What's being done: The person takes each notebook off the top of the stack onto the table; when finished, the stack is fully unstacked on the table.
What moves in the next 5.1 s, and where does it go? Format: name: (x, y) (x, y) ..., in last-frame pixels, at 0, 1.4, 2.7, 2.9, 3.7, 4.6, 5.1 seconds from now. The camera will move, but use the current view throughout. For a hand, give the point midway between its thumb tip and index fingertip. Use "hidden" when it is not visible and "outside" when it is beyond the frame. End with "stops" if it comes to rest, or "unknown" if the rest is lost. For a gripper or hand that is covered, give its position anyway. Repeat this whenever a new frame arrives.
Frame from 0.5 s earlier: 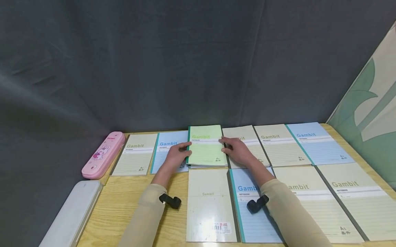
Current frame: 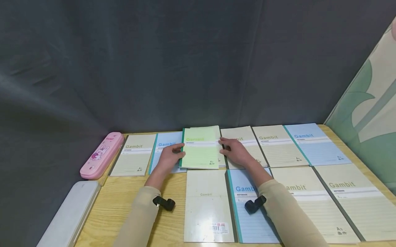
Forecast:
light green Gambit notebook: (201, 148) (165, 189) (163, 208) stops
left hand: (189, 148) (152, 190) (148, 208) (149, 204) (174, 161) (193, 145) (194, 141)

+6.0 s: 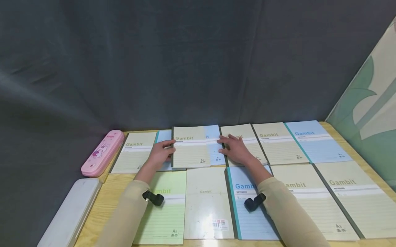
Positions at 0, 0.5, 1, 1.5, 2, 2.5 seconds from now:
beige Gambit notebook with dark spine: (191, 147) (175, 157) (161, 171) (146, 187) (131, 201) (121, 206)
left hand: (179, 144) (164, 154) (149, 170) (135, 184) (120, 197) (110, 203)

